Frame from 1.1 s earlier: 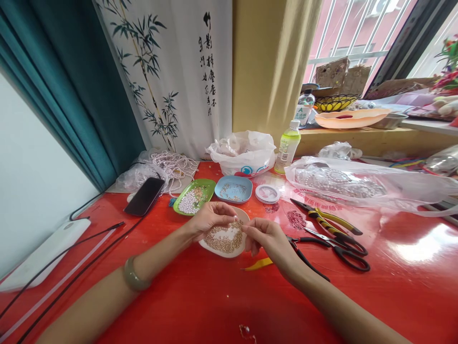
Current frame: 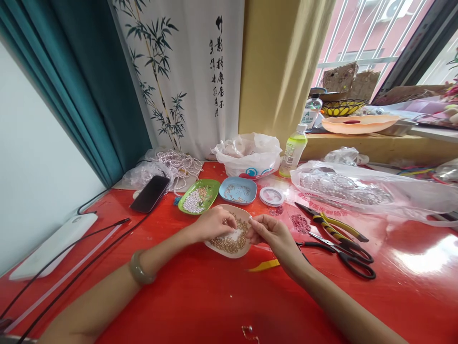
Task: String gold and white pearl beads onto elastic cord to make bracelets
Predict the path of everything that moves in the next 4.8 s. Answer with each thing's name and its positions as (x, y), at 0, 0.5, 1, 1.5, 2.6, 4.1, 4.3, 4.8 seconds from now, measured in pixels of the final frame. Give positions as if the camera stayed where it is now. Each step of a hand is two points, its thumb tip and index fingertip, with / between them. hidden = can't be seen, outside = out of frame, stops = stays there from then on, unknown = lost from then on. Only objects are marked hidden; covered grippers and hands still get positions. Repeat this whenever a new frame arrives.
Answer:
left hand: (232, 230)/(236, 231) (241, 223)/(241, 225) (243, 215)/(242, 220) (243, 216)/(242, 220) (199, 199)/(201, 199) (219, 225)/(222, 226) (219, 225)/(221, 227) (231, 215)/(230, 215)

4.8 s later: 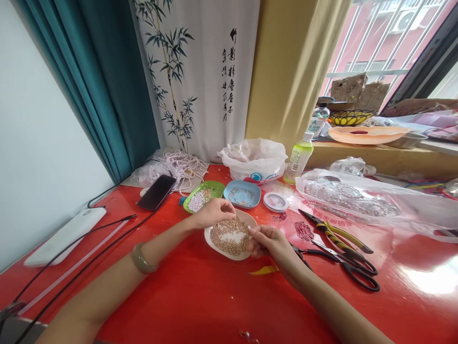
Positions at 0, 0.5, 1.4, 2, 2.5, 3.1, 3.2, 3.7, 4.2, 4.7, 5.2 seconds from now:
left hand: (235, 217)/(234, 217) (246, 220)/(244, 222) (206, 199)/(208, 200) (238, 211)/(239, 209) (246, 221)/(244, 218) (247, 224)/(245, 220) (247, 223)/(245, 220) (248, 226)/(246, 221) stops

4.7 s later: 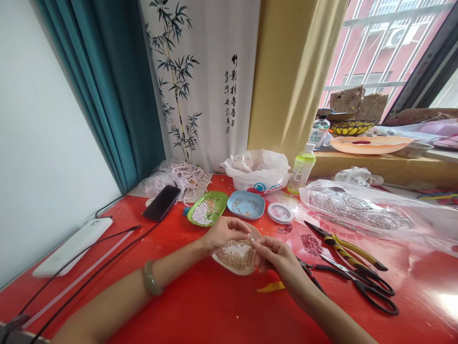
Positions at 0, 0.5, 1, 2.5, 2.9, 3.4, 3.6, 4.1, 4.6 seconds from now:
elastic cord with gold and white pearl beads: (253, 241) (252, 241) (252, 242) (254, 257) (256, 248) (259, 241) (259, 243) (255, 247) (252, 239)
left hand: (251, 237)/(250, 234) (252, 239)/(251, 236) (253, 244)/(253, 240) (208, 191)/(207, 189) (217, 198)/(215, 196) (257, 234)/(262, 233) (260, 238)/(264, 241) (257, 251)/(261, 250) (252, 243)/(253, 237)
right hand: (253, 242)/(255, 252) (252, 242)/(252, 250) (251, 243)/(250, 250) (255, 245)/(250, 253) (257, 247)/(247, 240) (262, 245)/(253, 229) (260, 245)/(252, 223) (258, 246)/(250, 224) (256, 243)/(257, 242)

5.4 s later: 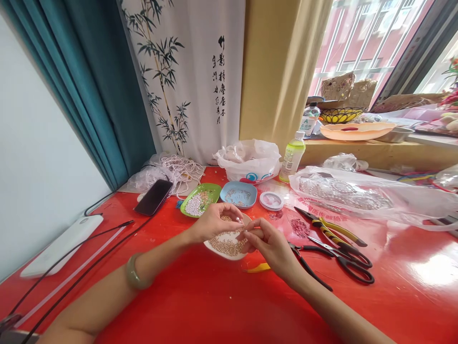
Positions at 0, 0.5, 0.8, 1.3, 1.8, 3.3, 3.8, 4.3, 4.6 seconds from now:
elastic cord with gold and white pearl beads: (243, 226) (242, 224) (242, 223) (244, 224) (244, 225) (246, 228) (249, 238) (248, 243) (248, 245)
left hand: (243, 226)/(241, 219) (242, 225)/(240, 217) (244, 226)/(241, 218) (245, 226)/(244, 222) (244, 226)/(245, 218) (246, 225)/(248, 224) (249, 241)/(255, 243) stops

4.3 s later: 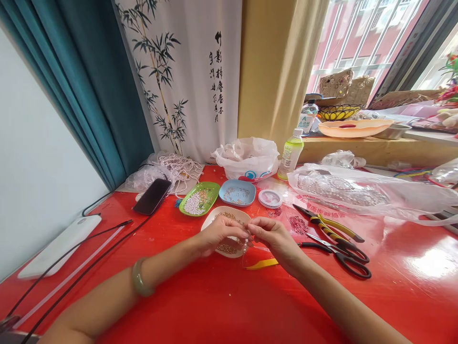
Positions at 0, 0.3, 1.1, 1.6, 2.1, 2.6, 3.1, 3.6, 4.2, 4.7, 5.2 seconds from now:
elastic cord with gold and white pearl beads: (247, 241) (246, 243) (244, 237) (248, 248) (252, 280) (250, 280) (256, 276) (256, 273) (255, 280) stops
left hand: (249, 236)/(253, 239) (250, 236)/(253, 237) (247, 235)/(252, 234) (252, 242)/(252, 244) (260, 277)/(262, 280) (256, 272)/(258, 278) (244, 242)/(247, 246) (196, 194)/(199, 193) (202, 200)/(203, 201) (205, 192)/(205, 191) (233, 210)/(231, 207)
right hand: (249, 225)/(248, 231) (251, 225)/(248, 229) (251, 223)/(247, 227) (262, 211)/(258, 210) (278, 202)/(277, 201) (288, 196)/(289, 192) (293, 191)/(290, 189) (286, 195)/(284, 189) (275, 202)/(273, 195) (273, 204)/(271, 198) (273, 203)/(272, 201)

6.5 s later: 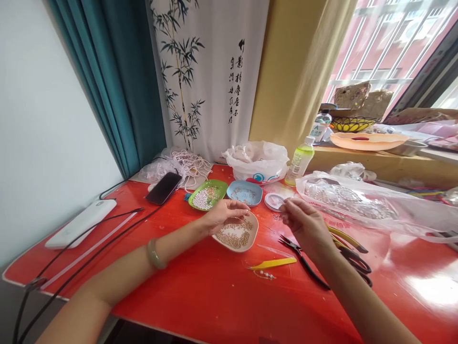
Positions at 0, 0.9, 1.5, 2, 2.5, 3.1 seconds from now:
left hand: (248, 213)/(249, 211) (214, 197)/(216, 196) (222, 218)/(225, 220) (224, 219)/(227, 222) (225, 221)/(227, 223) (233, 213)/(232, 213)
right hand: (286, 204)/(285, 204) (268, 213)/(268, 217) (266, 214)/(265, 218) stops

